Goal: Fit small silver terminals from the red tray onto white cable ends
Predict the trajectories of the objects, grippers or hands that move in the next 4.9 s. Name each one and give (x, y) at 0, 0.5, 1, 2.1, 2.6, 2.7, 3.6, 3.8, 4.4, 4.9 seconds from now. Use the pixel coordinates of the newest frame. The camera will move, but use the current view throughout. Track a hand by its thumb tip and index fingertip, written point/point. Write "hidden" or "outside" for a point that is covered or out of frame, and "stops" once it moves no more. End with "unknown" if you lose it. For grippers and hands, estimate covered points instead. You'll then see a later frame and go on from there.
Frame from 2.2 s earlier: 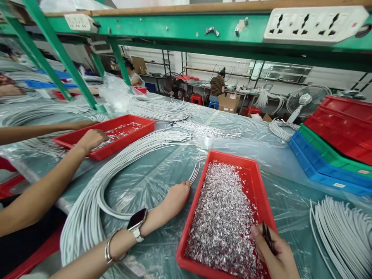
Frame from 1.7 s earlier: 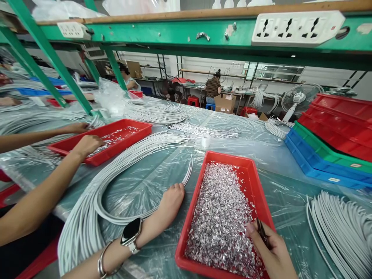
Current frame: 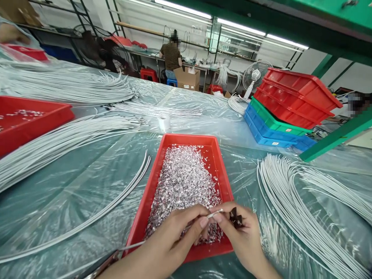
small dark wire cutters: (235, 219) (216, 216) (209, 219) (211, 221) (219, 211) (220, 209) (227, 230) (226, 230) (228, 226) (224, 224)
white cable: (96, 262) (110, 248) (115, 241) (117, 237) (116, 240) (116, 239) (127, 234) (129, 233) (145, 226) (147, 225)
left hand: (209, 219)/(205, 238) (198, 221)/(208, 224) (199, 224)/(206, 228) (190, 233)/(208, 224) (187, 231)/(194, 219) (187, 230)/(195, 218) (200, 234)/(211, 238) (197, 237)/(214, 234) (201, 237)/(208, 244) (198, 237)/(211, 240)
right hand: (213, 213)/(209, 216) (218, 215)/(204, 208) (210, 220)/(198, 212) (206, 226)/(198, 214) (206, 213)/(197, 209) (209, 215)/(205, 205) (215, 235)/(209, 229) (217, 239)/(216, 242) (209, 239)/(222, 244) (209, 244)/(221, 244)

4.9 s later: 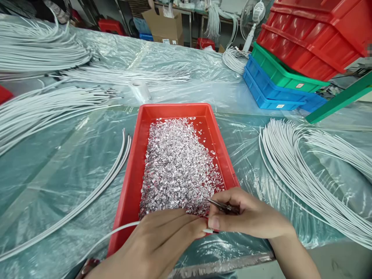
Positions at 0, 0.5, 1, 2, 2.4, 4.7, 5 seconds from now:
small dark wire cutters: (226, 207) (237, 202) (230, 217) (231, 206) (231, 206) hidden (223, 179)
white cable: (113, 231) (94, 241) (89, 240) (91, 237) (88, 239) hidden hidden
left hand: (192, 232)/(210, 228) (194, 215)/(194, 235) (195, 215)/(196, 232) (192, 213)/(195, 226) (191, 214)/(197, 218) (133, 146)/(130, 144) (127, 144)/(136, 149)
right hand: (207, 235)/(222, 229) (210, 205)/(209, 210) (207, 208)/(202, 213) (206, 209)/(206, 214) (206, 208)/(205, 214) unknown

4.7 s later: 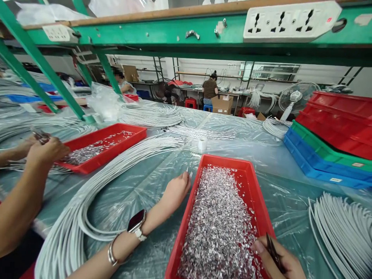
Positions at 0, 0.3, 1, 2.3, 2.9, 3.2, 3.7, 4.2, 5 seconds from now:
small dark wire cutters: hidden (267, 242) (226, 226) (223, 233) (228, 232) (242, 245) (232, 249) (238, 253) (239, 235)
white cable: (108, 234) (104, 235) (131, 225) (139, 226) (144, 222) (148, 229) (152, 229) (154, 229) (161, 220)
left hand: (193, 182)/(191, 179) (199, 182)/(200, 187) (210, 216)/(205, 235) (209, 230)/(211, 243) (206, 226)/(212, 235) (212, 236)/(213, 253) (212, 242)/(213, 261) (210, 249)/(217, 262) (212, 237)/(217, 252)

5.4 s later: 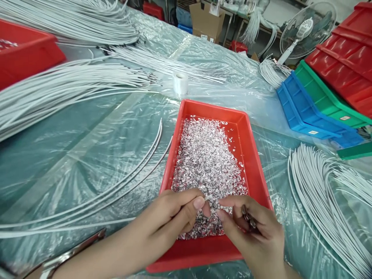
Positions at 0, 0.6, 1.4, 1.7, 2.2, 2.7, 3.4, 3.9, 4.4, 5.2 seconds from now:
small dark wire cutters: (248, 218) (242, 217) (243, 216) (243, 215) (243, 211) (242, 207) (243, 210) (242, 209) (270, 200) (253, 201)
white cable: (81, 226) (77, 229) (85, 230) (85, 230) (82, 233) (85, 233) (80, 232) (86, 229) (66, 235) hidden
left hand: (205, 199)/(200, 227) (207, 205)/(195, 234) (208, 203)/(202, 235) (208, 206)/(200, 236) (207, 205)/(198, 231) (205, 205)/(207, 219) (203, 207)/(213, 205) (202, 210)/(210, 208) (196, 194)/(206, 206) unknown
right hand: (220, 211)/(220, 207) (216, 206)/(215, 210) (214, 208)/(217, 216) (215, 209)/(215, 218) (215, 208)/(216, 215) (212, 210)/(215, 216) (215, 208)/(215, 212) (216, 207)/(216, 215) (244, 191)/(242, 208) (233, 193)/(241, 209)

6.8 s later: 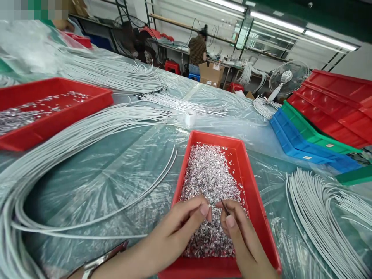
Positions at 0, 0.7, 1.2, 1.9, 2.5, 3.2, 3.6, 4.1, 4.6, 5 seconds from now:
small dark wire cutters: (226, 211) (224, 222) (226, 222) (224, 227) (233, 234) (244, 243) (236, 254) (236, 253) (239, 253) (242, 229)
white cable: (90, 237) (95, 243) (99, 243) (102, 244) (101, 243) (104, 245) stops
left hand: (209, 205)/(206, 224) (211, 219)/(199, 239) (209, 224)/(208, 244) (206, 229)/(212, 240) (201, 229)/(214, 227) (206, 225)/(210, 239) (207, 228)/(211, 246) (206, 229)/(209, 251) (208, 229)/(209, 251) (208, 224)/(209, 239)
right hand: (229, 216)/(217, 206) (219, 228)/(212, 209) (220, 229)/(212, 212) (217, 234)/(213, 212) unknown

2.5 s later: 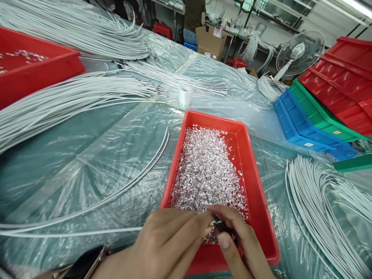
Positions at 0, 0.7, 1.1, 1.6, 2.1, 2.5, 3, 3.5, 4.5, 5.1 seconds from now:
small dark wire cutters: (236, 235) (250, 247) (240, 260) (240, 258) (243, 258) (247, 228) (243, 221) (243, 216) (243, 220) (242, 223)
white cable: (87, 232) (79, 238) (77, 239) (74, 239) (76, 239) (76, 241) (84, 240) (87, 240) (85, 238) (86, 236)
left hand: (198, 231)/(214, 228) (204, 223)/(208, 237) (205, 226)/(210, 244) (204, 228)/(207, 250) (207, 229)/(208, 250) (207, 224)/(207, 239) (208, 228)/(204, 241) (208, 224)/(202, 241) (214, 223)/(206, 241) (216, 224)/(205, 243)

